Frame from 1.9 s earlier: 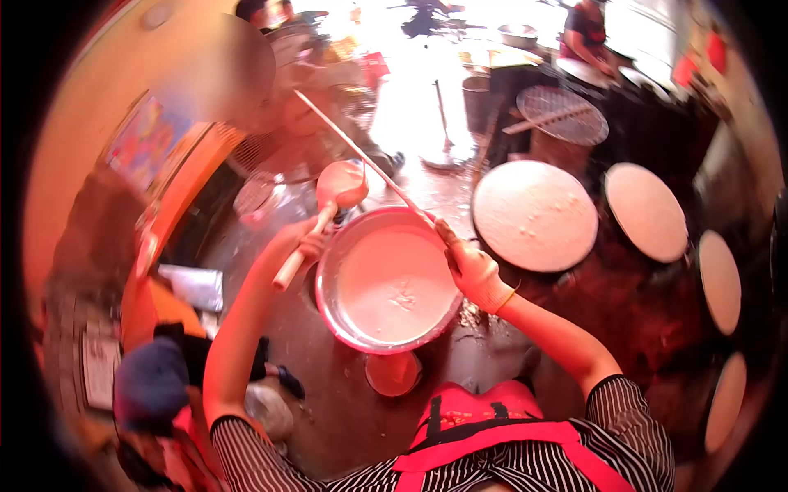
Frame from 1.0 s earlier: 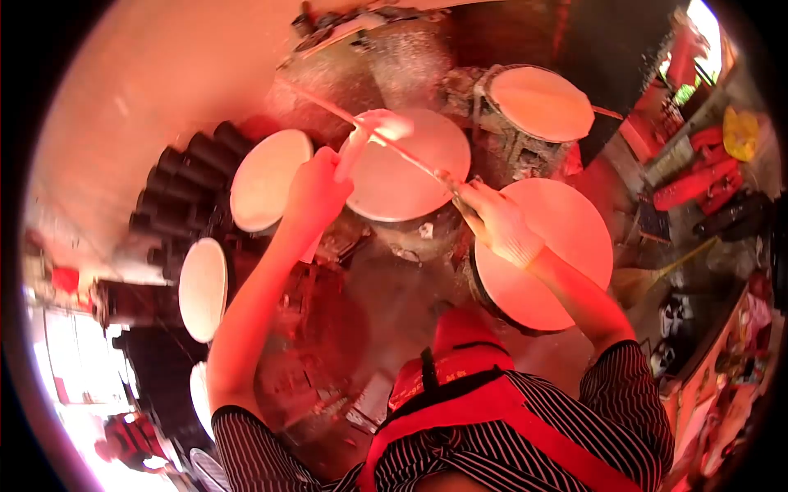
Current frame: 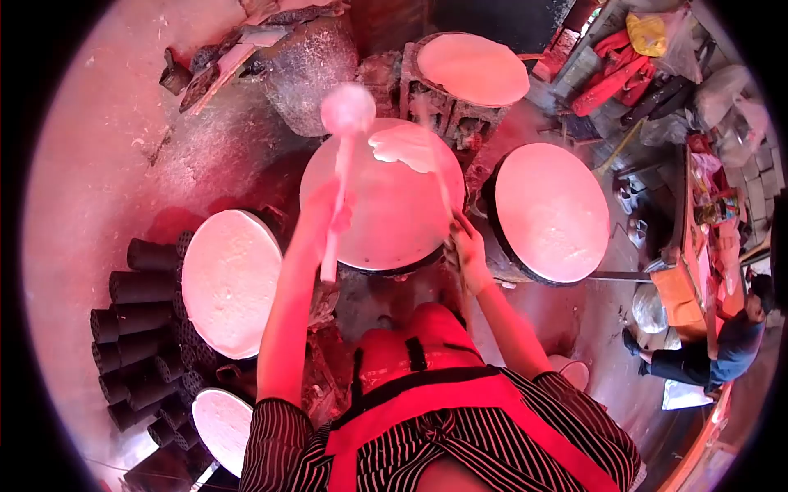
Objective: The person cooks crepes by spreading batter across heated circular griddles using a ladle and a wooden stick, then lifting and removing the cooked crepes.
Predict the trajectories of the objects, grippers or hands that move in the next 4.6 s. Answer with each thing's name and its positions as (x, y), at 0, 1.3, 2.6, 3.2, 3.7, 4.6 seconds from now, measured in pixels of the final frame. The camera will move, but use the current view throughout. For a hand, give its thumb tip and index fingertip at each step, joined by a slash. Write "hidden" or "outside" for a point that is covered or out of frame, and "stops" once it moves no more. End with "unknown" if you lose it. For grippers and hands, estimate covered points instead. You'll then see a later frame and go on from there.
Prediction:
ladle with wooden handle: (343, 160) (319, 340) (407, 399) (364, 400) (381, 471) (390, 434)
long flat wooden stick: (446, 199) (453, 219) (441, 226) (482, 266) (383, 277) (447, 269)
left hand: (338, 182)/(348, 183) (356, 352)/(358, 368) (427, 398)/(442, 400) (377, 411)/(393, 405) (406, 472)/(412, 465) (411, 439)/(419, 431)
right hand: (452, 221)/(449, 207) (456, 228)/(451, 214) (485, 226)/(468, 227) (504, 308)/(496, 302) (379, 281)/(378, 267) (458, 285)/(452, 286)

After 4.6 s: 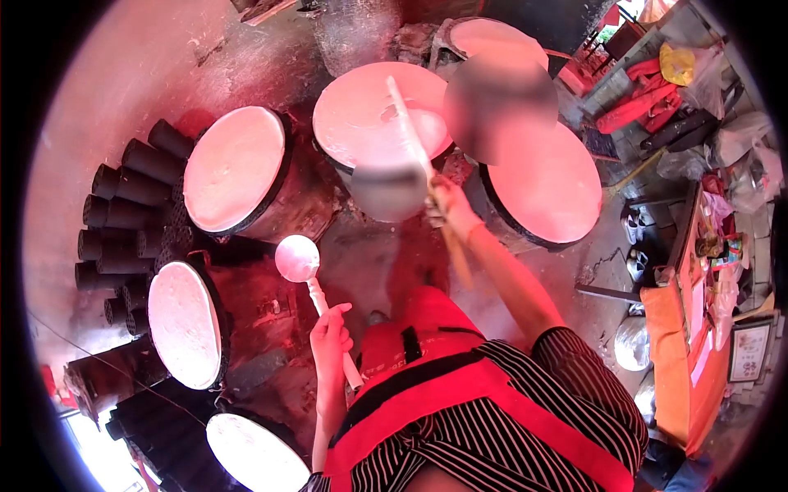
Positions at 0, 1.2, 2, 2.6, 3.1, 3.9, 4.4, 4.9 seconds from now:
ladle with wooden handle: (316, 295) (357, 226) (365, 170) (349, 202) (305, 366) (188, 327) (193, 187) (199, 138)
long flat wooden stick: (425, 166) (465, 149) (436, 172) (407, 185) (342, 210) (206, 91) outside (558, 74)
thin round crepe: (234, 169) (234, 169) (234, 169) (234, 169) (234, 169) (214, 135) outside (501, 47)
left hand: (336, 310)/(348, 307) (368, 246)/(375, 245) (377, 173)/(375, 177) (355, 212)/(353, 217) (320, 367)/(325, 374) (194, 331)/(197, 327) (191, 200)/(197, 190) (197, 139)/(206, 135)
right hand: (432, 183)/(427, 184) (467, 155)/(464, 149) (444, 202)/(443, 193) (442, 213)/(435, 199) (386, 245)/(378, 230) (216, 104)/(217, 105) outside (546, 71)/(544, 73)

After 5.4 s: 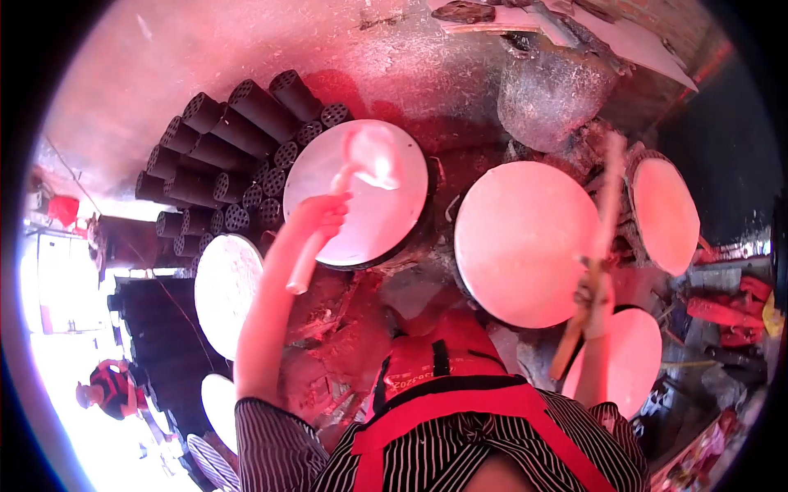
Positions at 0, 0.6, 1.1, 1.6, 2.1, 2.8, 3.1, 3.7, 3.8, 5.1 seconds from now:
ladle with wooden handle: (337, 191) (290, 142) (263, 257) (266, 300) (273, 323) (293, 344) (312, 359) (279, 341) (275, 346) (279, 389)
long flat wooden stick: (600, 252) (382, 213) (352, 231) (359, 226) (385, 211) (351, 213) (349, 192) (379, 273) (388, 286) (380, 292)
left hand: (342, 197)/(350, 197) (282, 160)/(282, 155) (275, 275)/(282, 267) (271, 313)/(284, 332) (283, 331)/(300, 338) (301, 349)/(318, 344) (326, 362)/(338, 359) (292, 353)/(303, 361) (287, 358)/(299, 367) (296, 402)/(307, 410)
right hand: (594, 270)/(584, 266) (377, 235)/(387, 215) (347, 238)/(353, 229) (356, 235)/(361, 225) (385, 221)/(385, 210) (383, 221)/(373, 217) (379, 205)/(370, 200) (421, 304)/(413, 291) (432, 320)/(424, 306) (386, 303)/(384, 297)

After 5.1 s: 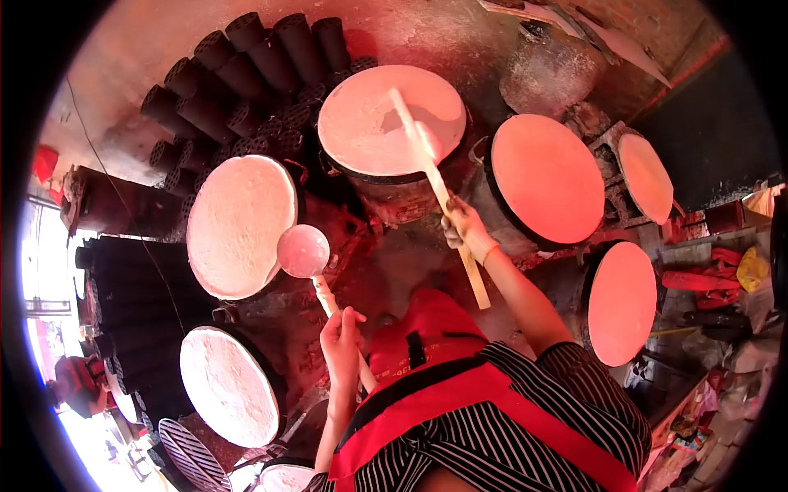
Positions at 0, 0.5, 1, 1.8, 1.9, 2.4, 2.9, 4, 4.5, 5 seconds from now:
ladle with wooden handle: (324, 293) (396, 245) (384, 227) (363, 239) (367, 237) (371, 170) (361, 175) (306, 102) (315, 149) (329, 416)
long flat wooden stick: (440, 191) (474, 139) (439, 149) (440, 155) (457, 137) (443, 183) (452, 177) (386, 122) (418, 126) (308, 242)
left hand: (348, 309)/(362, 321) (413, 259)/(422, 256) (402, 247)/(401, 247) (375, 255)/(374, 257) (378, 255)/(378, 258) (384, 176)/(380, 178) (371, 182)/(366, 187) (309, 102)/(310, 105) (316, 162)/(329, 157) (339, 420)/(339, 412)
right hand: (447, 200)/(441, 198) (480, 142)/(472, 136) (438, 149)/(439, 139) (439, 161)/(438, 151) (451, 142)/(451, 134) (452, 206)/(450, 194) (469, 196)/(464, 185) (404, 140)/(399, 137) (445, 138)/(434, 128) (328, 253)/(325, 245)

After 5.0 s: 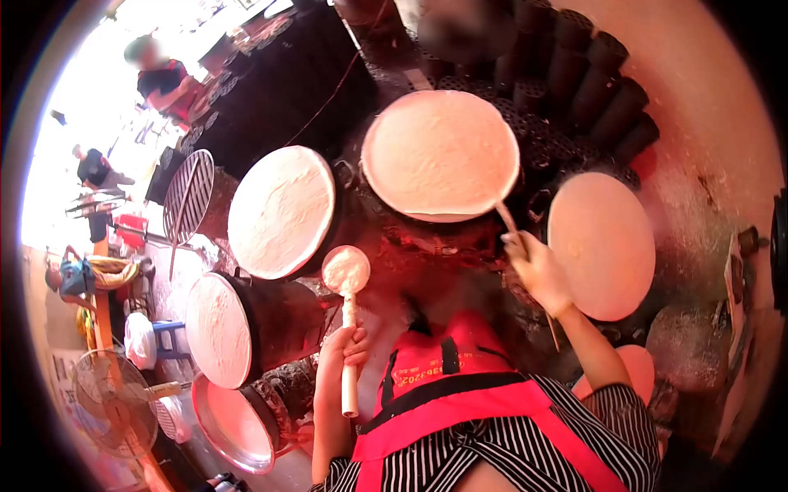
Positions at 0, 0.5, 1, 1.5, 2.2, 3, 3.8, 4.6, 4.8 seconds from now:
ladle with wooden handle: (348, 314) (259, 298) (232, 318) (208, 406) (217, 447) (267, 465) outside (193, 471) (185, 415)
long flat wooden stick: (507, 221) (339, 185) (384, 31) (166, 198) (223, 204) (231, 453) (221, 465) (257, 389) (380, 323)
thin round crepe: (440, 154) (406, 151) (390, 106) (203, 222) (196, 214) (196, 199) stops
left hand: (351, 326)/(358, 321) (259, 313)/(267, 304) (231, 334)/(238, 321) (212, 414)/(215, 406) (221, 454)/(221, 444) (275, 470)/(269, 468) outside (193, 476)/(199, 477) (176, 428)/(187, 423)
right hand: (509, 247)/(510, 237) (366, 191)/(378, 185) (386, 78)/(396, 76) (148, 184)/(152, 188) (219, 214)/(222, 213) (239, 450)/(234, 448) (239, 454)/(224, 456) (302, 415)/(284, 401) (408, 373)/(408, 350)

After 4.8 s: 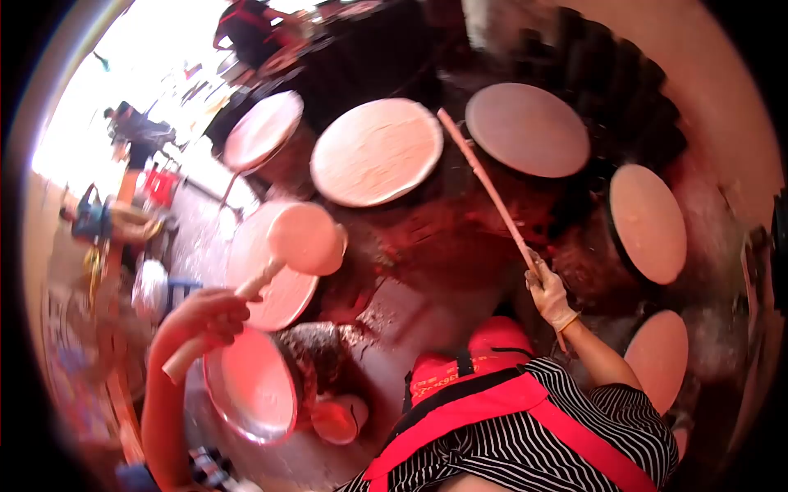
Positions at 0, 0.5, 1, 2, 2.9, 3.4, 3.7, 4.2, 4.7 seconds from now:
ladle with wooden handle: (261, 280) (569, 42) (569, 86) (492, 129) (494, 167) (513, 175) (519, 191) (525, 172) (452, 218)
long flat wooden stick: (508, 221) (593, 75) (601, 145) (573, 131) (574, 123) (584, 114) (578, 110) (608, 131) (553, 146)
left hand: (236, 299)/(255, 298) (561, 48)/(555, 40) (574, 93)/(568, 96) (510, 163)/(505, 161) (520, 186)/(516, 192) (544, 192)/(527, 191) (552, 208)/(532, 208) (552, 195)/(538, 193) (470, 249)/(466, 246)
right hand: (529, 274)/(530, 252) (619, 115)/(613, 104) (603, 167)/(605, 157) (576, 137)/(574, 130) (578, 129)/(573, 129) (589, 118)/(582, 119) (598, 122)/(587, 118) (613, 141)/(608, 143) (554, 170)/(544, 164)

